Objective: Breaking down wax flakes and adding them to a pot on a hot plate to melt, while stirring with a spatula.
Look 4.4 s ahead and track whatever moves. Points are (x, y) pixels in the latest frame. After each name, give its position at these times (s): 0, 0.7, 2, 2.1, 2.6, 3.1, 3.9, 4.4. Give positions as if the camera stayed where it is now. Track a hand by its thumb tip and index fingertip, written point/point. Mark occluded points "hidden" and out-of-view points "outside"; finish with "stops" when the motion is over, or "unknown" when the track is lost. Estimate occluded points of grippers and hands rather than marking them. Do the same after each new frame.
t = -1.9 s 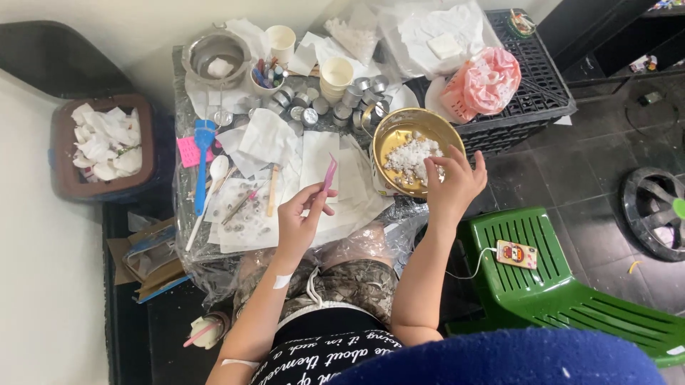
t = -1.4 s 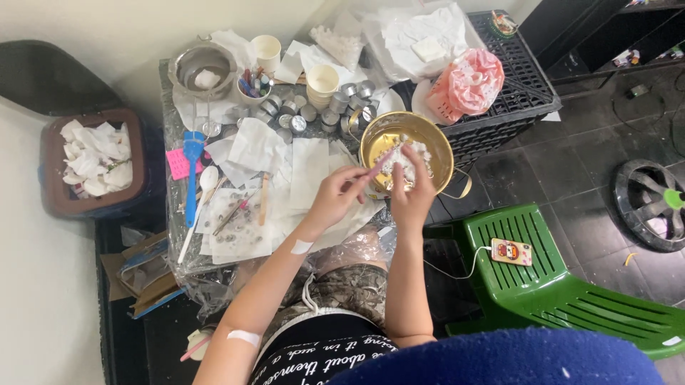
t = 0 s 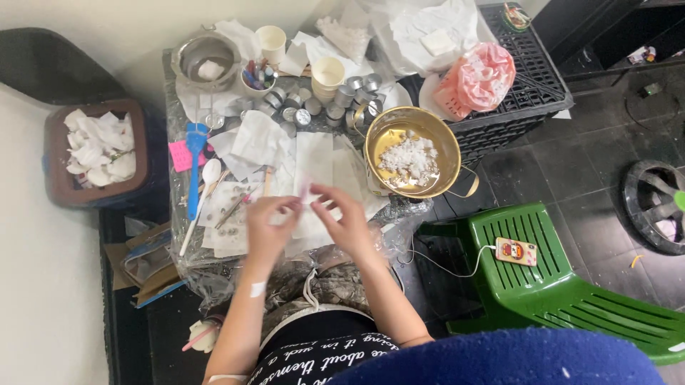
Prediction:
pink tweezers: (304, 192) (425, 176) (421, 170) (421, 167) (419, 163) (432, 155) (437, 149) (423, 134)
left hand: (303, 208)/(301, 200) (288, 204)/(295, 190) (326, 216)/(331, 210) (326, 217)/(331, 211) (327, 217)/(330, 210) (323, 218)/(323, 205) stops
right hand: (317, 203)/(317, 185) (439, 183)/(432, 174) (417, 171)/(421, 168) (414, 168)/(420, 166) (410, 165)/(418, 164) (421, 158)/(428, 157) (430, 151)/(437, 149) (419, 132)/(427, 131)

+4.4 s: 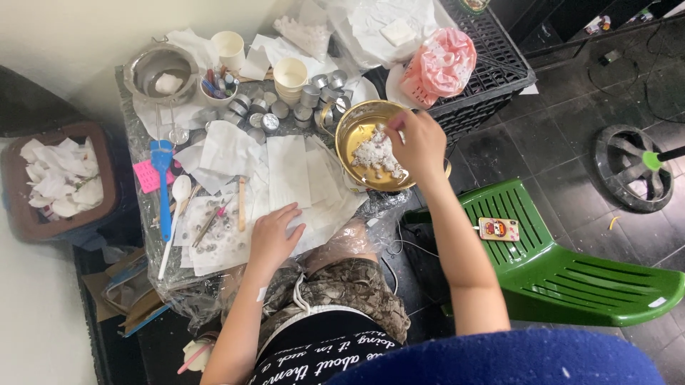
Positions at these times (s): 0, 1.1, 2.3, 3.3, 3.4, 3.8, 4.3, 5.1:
pink tweezers: (392, 130) (359, 118) (401, 105) (243, 208) (236, 217) (244, 220) (364, 175) (383, 160)
metal tweezers: (205, 227) (205, 227) (205, 227) (205, 227) (205, 227) (203, 224) (201, 212) (204, 213)
left hand: (303, 226)/(299, 213) (303, 226)/(299, 214) (305, 214)/(303, 197) (196, 252)/(191, 250) (194, 250)/(191, 251) (189, 237)/(186, 242) (184, 219)/(183, 222) (318, 231)/(318, 218)
right hand: (387, 129)/(395, 127) (354, 122)/(359, 122) (391, 110)/(400, 106) (242, 205)/(247, 202) (230, 218)/(237, 214) (241, 223)/(244, 216) (359, 180)/(360, 170) (377, 166)/(381, 161)

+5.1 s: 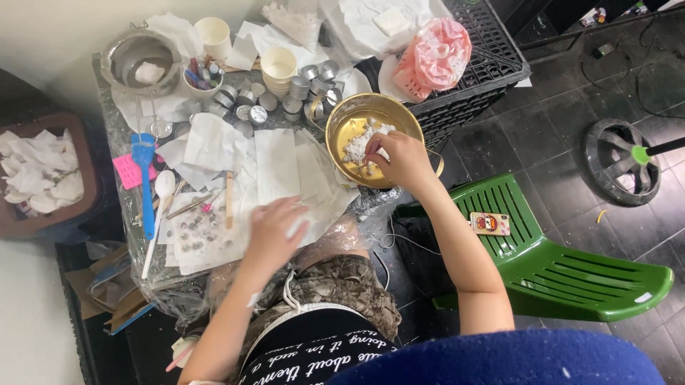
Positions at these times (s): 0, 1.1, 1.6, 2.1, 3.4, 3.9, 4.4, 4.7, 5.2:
pink tweezers: (374, 152) (377, 150) (382, 141) (387, 136) (234, 219) (408, 156) (381, 134) (383, 137) (401, 141)
left hand: (308, 224)/(308, 211) (324, 227)/(318, 205) (323, 228)/(318, 208) (323, 229)/(319, 209) (194, 241)/(191, 233) (302, 232)/(298, 217) (308, 226)/(295, 207) stops
right hand: (367, 159)/(371, 153) (370, 156)/(375, 153) (376, 147)/(384, 145) (381, 138)/(388, 135) (234, 221)/(236, 213) (398, 162)/(404, 157) (374, 140)/(383, 134) (377, 144)/(384, 136) (394, 149)/(400, 141)

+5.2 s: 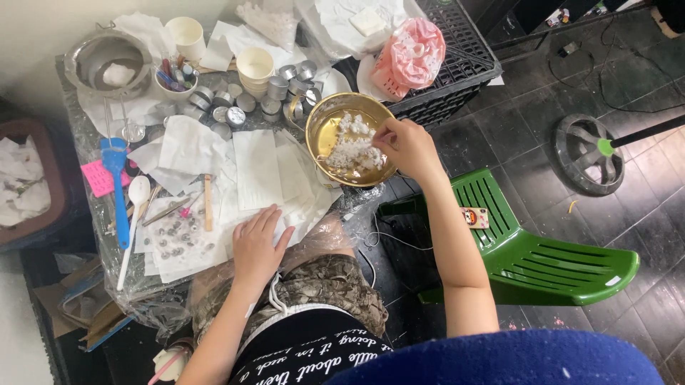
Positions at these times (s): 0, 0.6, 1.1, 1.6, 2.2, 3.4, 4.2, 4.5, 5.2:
pink tweezers: (381, 139) (378, 142) (371, 147) (370, 146) (376, 141) (401, 129) (377, 132) (254, 198) (233, 224)
left hand: (290, 228)/(278, 211) (291, 229)/(278, 212) (291, 229)/(279, 212) (292, 230)/(279, 212) (291, 230)/(278, 212) (289, 237)/(280, 220) (263, 239)/(261, 224) (159, 256)/(155, 247) (169, 256)/(170, 249)
right hand: (374, 148)/(380, 139) (372, 151)/(376, 142) (366, 155)/(368, 147) (366, 153)/(368, 145) (371, 149)/(373, 143) (391, 127)/(398, 128) (368, 130)/(375, 133) (248, 199)/(257, 195) (229, 229)/(234, 222)

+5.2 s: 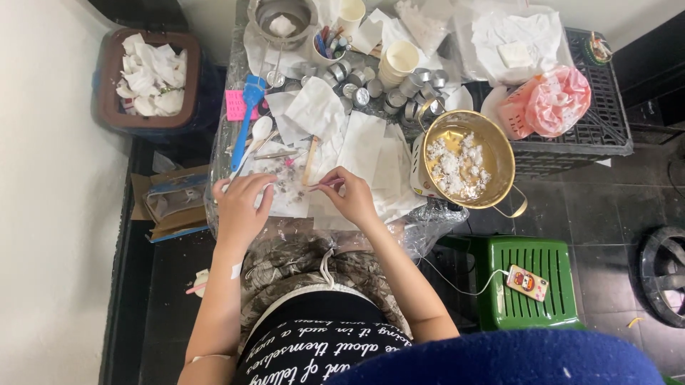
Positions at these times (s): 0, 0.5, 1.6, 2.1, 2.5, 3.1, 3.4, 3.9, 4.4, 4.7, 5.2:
pink tweezers: (324, 185) (381, 179) (493, 146) (497, 141) (511, 139) (508, 143) (502, 142) (400, 170) (294, 177) (301, 178) (322, 183)
left hand: (272, 188)/(274, 181) (313, 185)/(316, 177) (370, 212)/(371, 201) (369, 213)/(371, 201) (368, 212)/(370, 201) (366, 212)/(369, 201) (364, 212)/(367, 202) (302, 188)/(305, 180) (246, 186)/(248, 176) (257, 184)/(261, 176) (267, 185)/(271, 177)
right hand: (320, 187)/(326, 183) (378, 183)/(384, 176) (481, 150)/(494, 146) (486, 146)/(499, 124) (497, 142)/(511, 141) (498, 143)/(509, 144) (493, 143)/(504, 143) (404, 174)/(402, 169) (290, 179)/(296, 177) (295, 180)/(301, 174) (319, 187)/(326, 181)

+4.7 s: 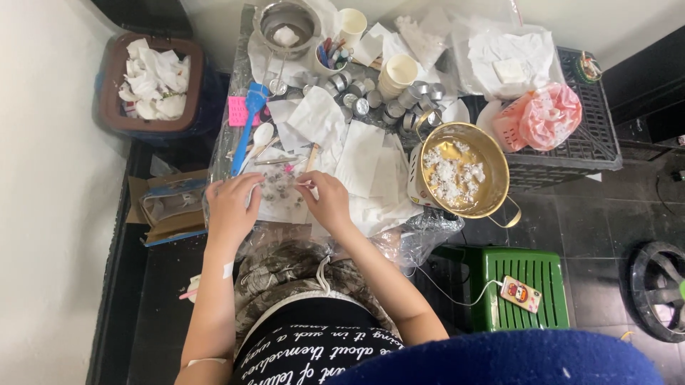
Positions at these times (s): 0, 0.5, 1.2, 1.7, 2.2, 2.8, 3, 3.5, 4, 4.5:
pink tweezers: (302, 183) (322, 189) (482, 166) (485, 168) (470, 167) (471, 179) (466, 170) (476, 153) (504, 168) (504, 175)
left hand: (258, 188)/(262, 180) (267, 189)/(272, 181) (361, 221)/(367, 215) (353, 217)/(358, 211) stops
right hand: (296, 185)/(302, 179) (320, 192)/(326, 186) (471, 168)/(482, 165) (473, 172)/(485, 166) (462, 169)/(472, 164) (462, 186)/(471, 178) (453, 176)/(465, 171) (466, 153)/(480, 153) (498, 166)/(509, 166) (493, 179)/(506, 176)

